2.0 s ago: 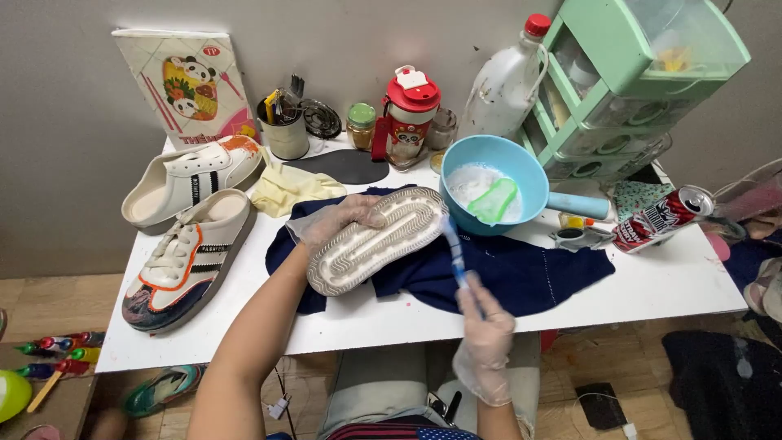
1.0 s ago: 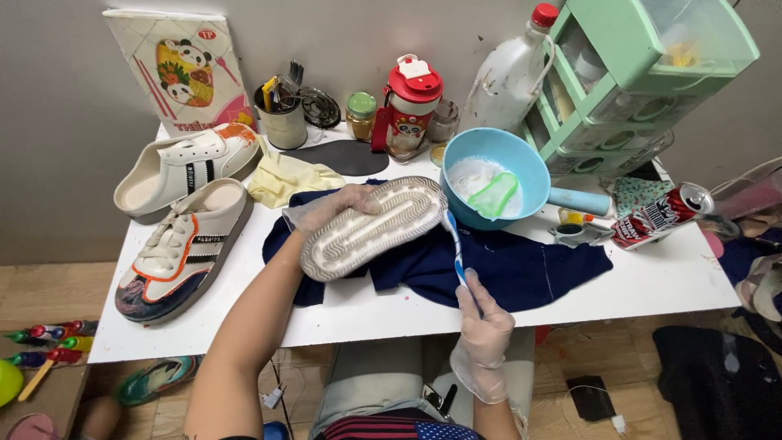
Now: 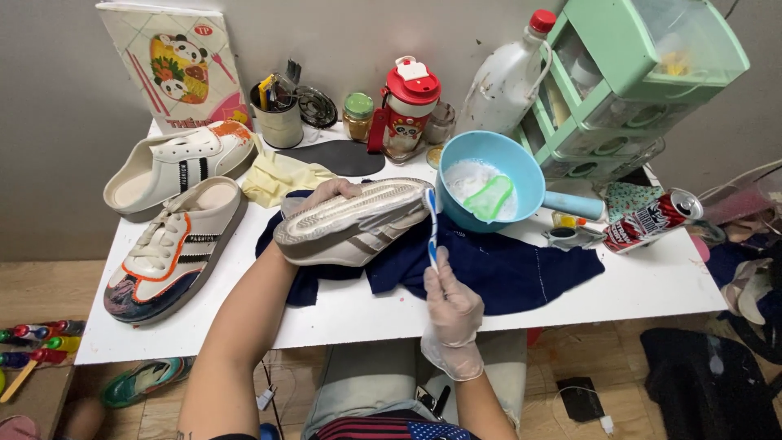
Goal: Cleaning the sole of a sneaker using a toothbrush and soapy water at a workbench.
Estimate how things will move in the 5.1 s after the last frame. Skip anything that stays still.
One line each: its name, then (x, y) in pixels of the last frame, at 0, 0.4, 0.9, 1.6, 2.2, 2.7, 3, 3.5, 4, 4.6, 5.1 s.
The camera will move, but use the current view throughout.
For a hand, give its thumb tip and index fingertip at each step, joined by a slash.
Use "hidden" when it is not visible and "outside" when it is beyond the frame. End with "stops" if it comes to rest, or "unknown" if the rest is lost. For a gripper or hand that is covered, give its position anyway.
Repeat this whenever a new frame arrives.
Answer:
white sneaker with grey sole and grey stripes: (356, 222) (364, 236) (366, 237) (362, 243) (366, 245) (366, 241) (363, 243) (362, 241) (365, 238) (369, 227) (360, 232)
blue and white toothbrush: (433, 235) (407, 267) (387, 277) (440, 241) (524, 184) (477, 184) (488, 214) (517, 212) (538, 196) (530, 208) (529, 201)
left hand: (357, 198)/(378, 202) (374, 210)/(404, 181) (372, 213)/(399, 180) (376, 213)/(409, 180) (377, 234)/(411, 198) (380, 226)/(413, 194) (381, 225)/(414, 196) (376, 225)/(410, 200) (398, 214)/(416, 186) (383, 197)/(417, 178) (384, 202)/(396, 184)
right hand: (432, 273)/(438, 257) (420, 302)/(425, 282) (408, 310)/(407, 290) (447, 273)/(453, 257) (527, 192)/(531, 192) (475, 182)/(476, 184) (492, 219)/(493, 208) (519, 235)/(528, 225) (542, 210)/(543, 200) (541, 199)/(551, 214) (557, 224)/(553, 219)

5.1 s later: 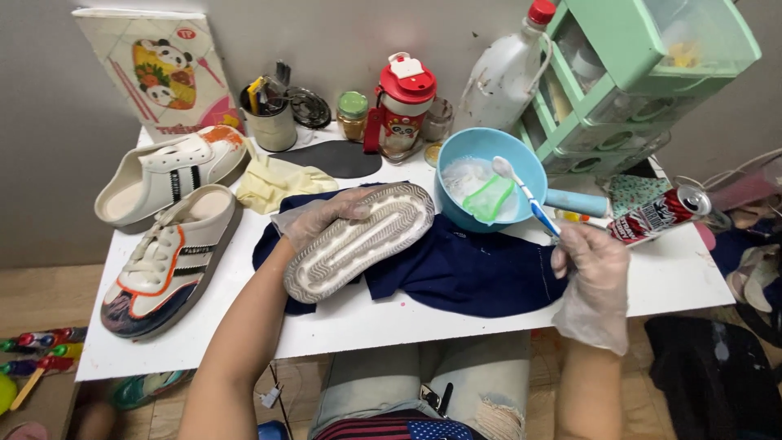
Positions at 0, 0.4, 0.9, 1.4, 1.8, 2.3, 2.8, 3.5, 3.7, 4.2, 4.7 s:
white sneaker with grey sole and grey stripes: (359, 242) (359, 242) (358, 253) (360, 257) (362, 258) (363, 250) (362, 246) (369, 246) stops
blue and white toothbrush: (534, 204) (464, 252) (470, 263) (465, 264) (445, 243) (442, 260) (435, 276) (413, 288) (434, 268) (417, 266) (455, 234)
left hand: (383, 212)/(395, 189) (368, 221)/(377, 197) (380, 250)/(398, 238) (317, 273)/(369, 238) (371, 240)/(410, 211) (368, 233)/(401, 206) (372, 225)/(402, 200) (377, 224)/(407, 193) (378, 224)/(409, 195) (375, 223)/(405, 191) (383, 226)/(400, 179)
right hand: (563, 228)/(560, 222) (472, 274)/(479, 261) (479, 280)/(484, 270) (477, 289)/(483, 278) (451, 277)/(459, 263) (451, 290)/(460, 275) (452, 309)/(452, 301) (427, 324)/(431, 313) (445, 309)/(448, 296) (429, 300)/(435, 288) (474, 266)/(470, 292)

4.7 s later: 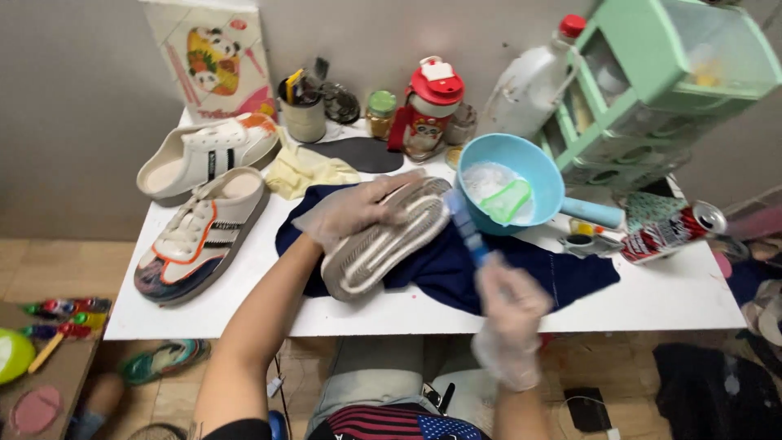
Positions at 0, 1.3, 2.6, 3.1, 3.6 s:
white sneaker with grey sole and grey stripes: (387, 240) (400, 252) stops
blue and white toothbrush: (470, 235) (528, 185) stops
left hand: (404, 218)/(422, 177) (348, 58)/(343, 86) (259, 154)/(236, 147) (267, 187)/(231, 166) (216, 144)/(214, 151)
right hand: (488, 264)/(482, 288) outside outside outside outside

